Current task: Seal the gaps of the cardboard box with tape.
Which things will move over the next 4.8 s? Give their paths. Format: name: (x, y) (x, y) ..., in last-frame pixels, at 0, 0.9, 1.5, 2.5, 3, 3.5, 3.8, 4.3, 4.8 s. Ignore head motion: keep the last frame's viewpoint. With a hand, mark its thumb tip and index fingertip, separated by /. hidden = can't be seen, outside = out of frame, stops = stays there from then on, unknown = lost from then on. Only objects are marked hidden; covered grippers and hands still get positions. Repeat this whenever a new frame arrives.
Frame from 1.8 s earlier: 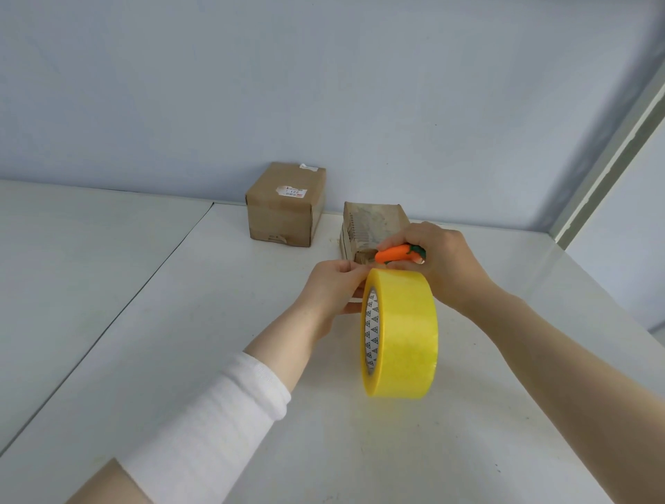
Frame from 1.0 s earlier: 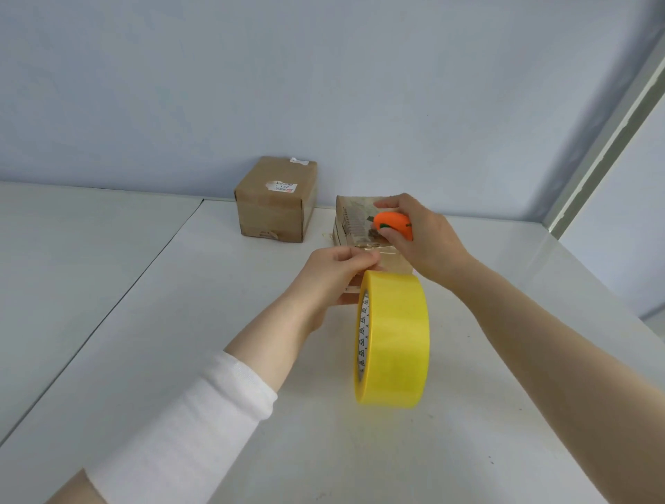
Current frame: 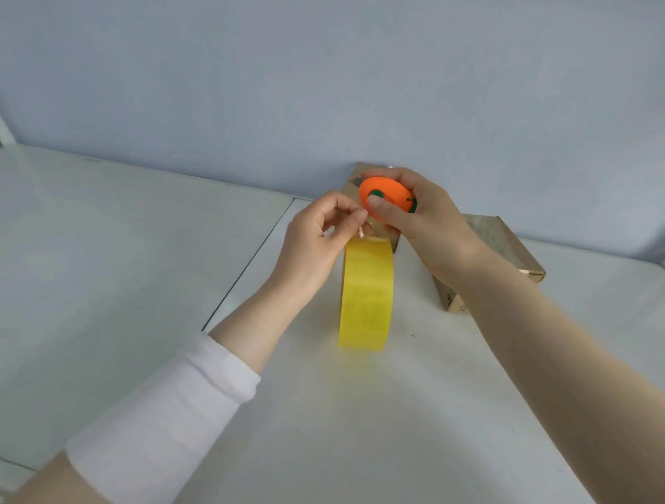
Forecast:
yellow tape roll: (366, 294) (374, 287) (365, 244) stops
orange carrot-shaped cutter: (388, 195) (388, 216) (383, 230) stops
small cardboard box with dark print: (492, 258) (492, 258) (474, 279) (507, 330) (507, 330) (522, 334) (527, 348) (527, 348) (543, 334)
left hand: (365, 214)/(365, 220) (386, 230)/(361, 159) (484, 217)/(493, 177) (529, 254)/(516, 223) (517, 299)/(506, 249) (506, 262)/(485, 293) (535, 275)/(539, 236) (529, 289)/(521, 256) (518, 289)/(465, 327)
right hand: (366, 196)/(362, 174) (372, 193)/(365, 204) (493, 302)/(475, 255) (560, 252)/(531, 228) (518, 286)/(503, 254) (566, 283)/(539, 307) (548, 278)/(540, 242) (548, 327)/(524, 258) (599, 284)/(558, 308)

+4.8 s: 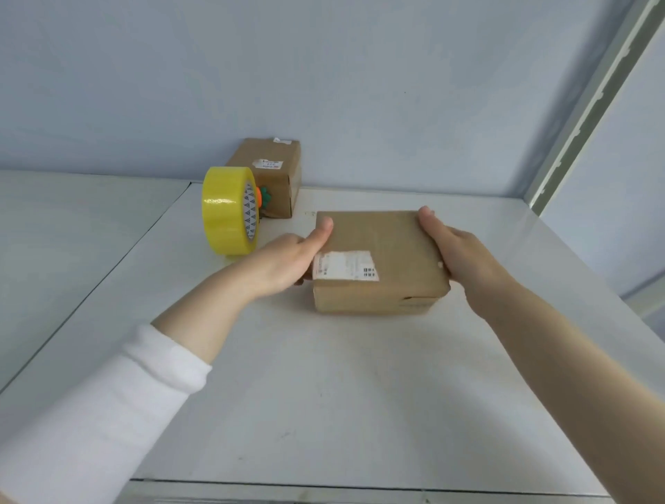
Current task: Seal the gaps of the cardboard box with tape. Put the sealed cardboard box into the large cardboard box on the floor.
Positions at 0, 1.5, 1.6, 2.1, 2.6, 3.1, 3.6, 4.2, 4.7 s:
small cardboard box with dark print: (378, 261) (369, 281) (369, 281) (369, 268) (514, 370) outside outside hidden hidden
left hand: (336, 222)/(327, 270) (371, 209)/(379, 188) (368, 218)/(375, 200) (344, 238)/(367, 244) (458, 323)/(483, 313) outside outside unknown
right hand: (412, 210)/(397, 239) (375, 214)/(377, 193) (375, 226)/(379, 199) (404, 243)/(403, 238) (627, 390)/(549, 355) unknown

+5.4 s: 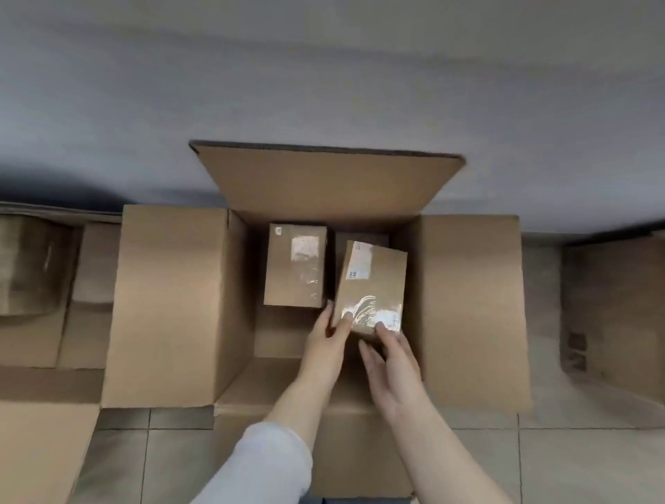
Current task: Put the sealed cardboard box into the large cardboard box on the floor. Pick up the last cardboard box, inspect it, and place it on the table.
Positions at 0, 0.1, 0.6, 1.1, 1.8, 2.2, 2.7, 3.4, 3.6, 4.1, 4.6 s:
small cardboard box with dark print: (371, 288) (368, 281) (370, 266) (370, 266) (370, 266) hidden hidden hidden hidden hidden hidden
left hand: (352, 312)/(336, 295) (352, 309)/(336, 294) (348, 309)/(335, 310) unknown
right hand: (372, 326)/(376, 319) (371, 316)/(377, 311) (378, 302)/(381, 318) unknown

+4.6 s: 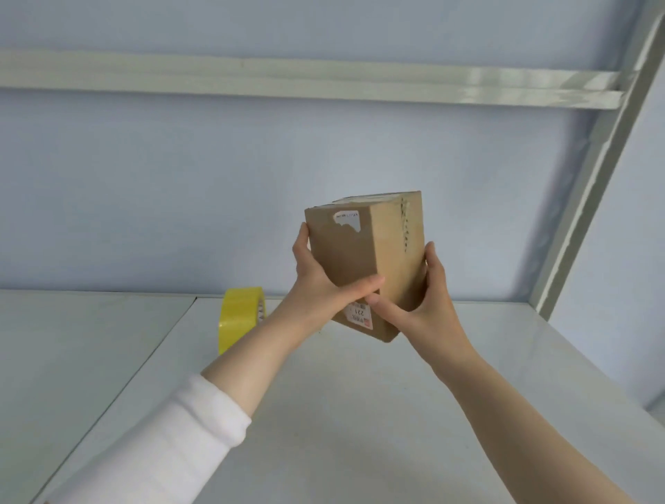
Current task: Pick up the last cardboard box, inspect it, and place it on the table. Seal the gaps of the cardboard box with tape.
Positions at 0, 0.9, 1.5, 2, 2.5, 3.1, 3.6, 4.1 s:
yellow tape roll: (240, 316) (240, 316) (240, 316) (240, 316) (240, 316) (242, 339) (233, 385) (224, 421)
orange carrot-shaped cutter: (268, 325) (268, 325) (268, 325) (268, 325) (268, 325) (268, 325) (245, 318) (251, 347)
cardboard box with 221 label: (368, 263) (387, 331) (385, 350) (399, 343) (361, 392) (370, 406) stops
left hand: (377, 276)/(308, 221) (419, 411)/(318, 287) (341, 375)/(337, 328) (354, 357)/(332, 311) (318, 345)/(360, 380) (251, 293)/(247, 272) (231, 345)/(180, 306) (222, 377)/(234, 337)
right hand: (364, 303)/(422, 237) (475, 316)/(425, 311) (471, 323)/(451, 291) (465, 326)/(451, 351) (406, 381)/(402, 358) (366, 312)/(378, 286) (246, 294)/(268, 279) (224, 322)/(224, 334)

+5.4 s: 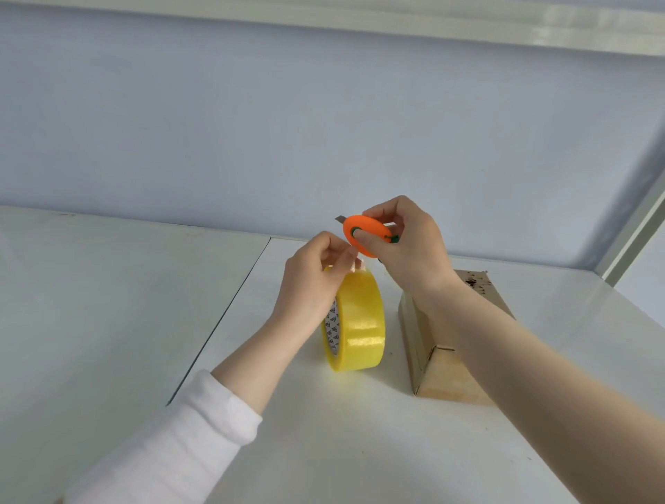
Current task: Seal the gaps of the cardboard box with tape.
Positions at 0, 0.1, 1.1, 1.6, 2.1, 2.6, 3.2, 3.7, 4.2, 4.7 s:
yellow tape roll: (354, 319) (360, 320) (536, 292) (556, 280) (624, 260) (536, 250) (512, 244) (511, 240) (507, 244) (513, 245)
orange carrot-shaped cutter: (369, 235) (373, 236) (557, 347) (556, 358) (555, 370) stops
left hand: (355, 247)/(353, 258) (358, 244)/(354, 258) (479, 157)/(479, 173) (476, 156)/(483, 166) (492, 158)/(495, 168) (450, 229)/(455, 229) (447, 249)/(447, 250) (443, 259)/(445, 260) (449, 262)/(434, 273) (447, 258)/(432, 274)
right hand: (352, 228)/(363, 215) (359, 224)/(374, 214) (541, 330)/(545, 328) (491, 358)/(479, 312) (558, 285)/(542, 269) (548, 218)/(527, 230) (510, 229)/(537, 210) (509, 215)/(531, 200) (502, 212)/(523, 198) (522, 215)/(525, 198)

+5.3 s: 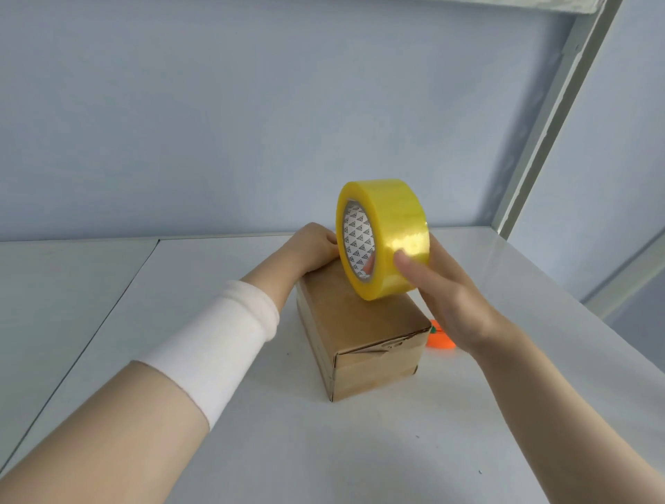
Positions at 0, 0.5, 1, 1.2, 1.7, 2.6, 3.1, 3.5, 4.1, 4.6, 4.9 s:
yellow tape roll: (382, 239) (467, 332) (470, 425) (468, 425) (463, 408) (402, 209) (355, 152) (358, 164) (388, 268) (386, 250) (370, 206)
cardboard box with 221 label: (361, 326) (361, 326) (361, 326) (361, 326) (361, 326) (338, 267) (333, 254) (331, 252) (325, 251) (317, 257) (341, 283)
left hand: (344, 249)/(338, 260) (360, 244)/(351, 251) (377, 223)/(373, 210) (387, 258)/(382, 230) (407, 280)/(410, 251) (338, 201)/(357, 218) (329, 179)/(337, 197) (320, 191)/(331, 199) (321, 188)/(338, 198) (331, 237)/(331, 194) (318, 222)/(320, 226)
right hand: (385, 251)/(367, 231) (544, 330)/(450, 319) (495, 443)/(442, 413) (486, 431)/(441, 399) (482, 412)/(435, 377) (403, 149)/(376, 186) (358, 136)/(333, 164) (378, 135)/(343, 173) (416, 280)/(377, 301) (399, 235)/(376, 265) (372, 140)/(354, 183)

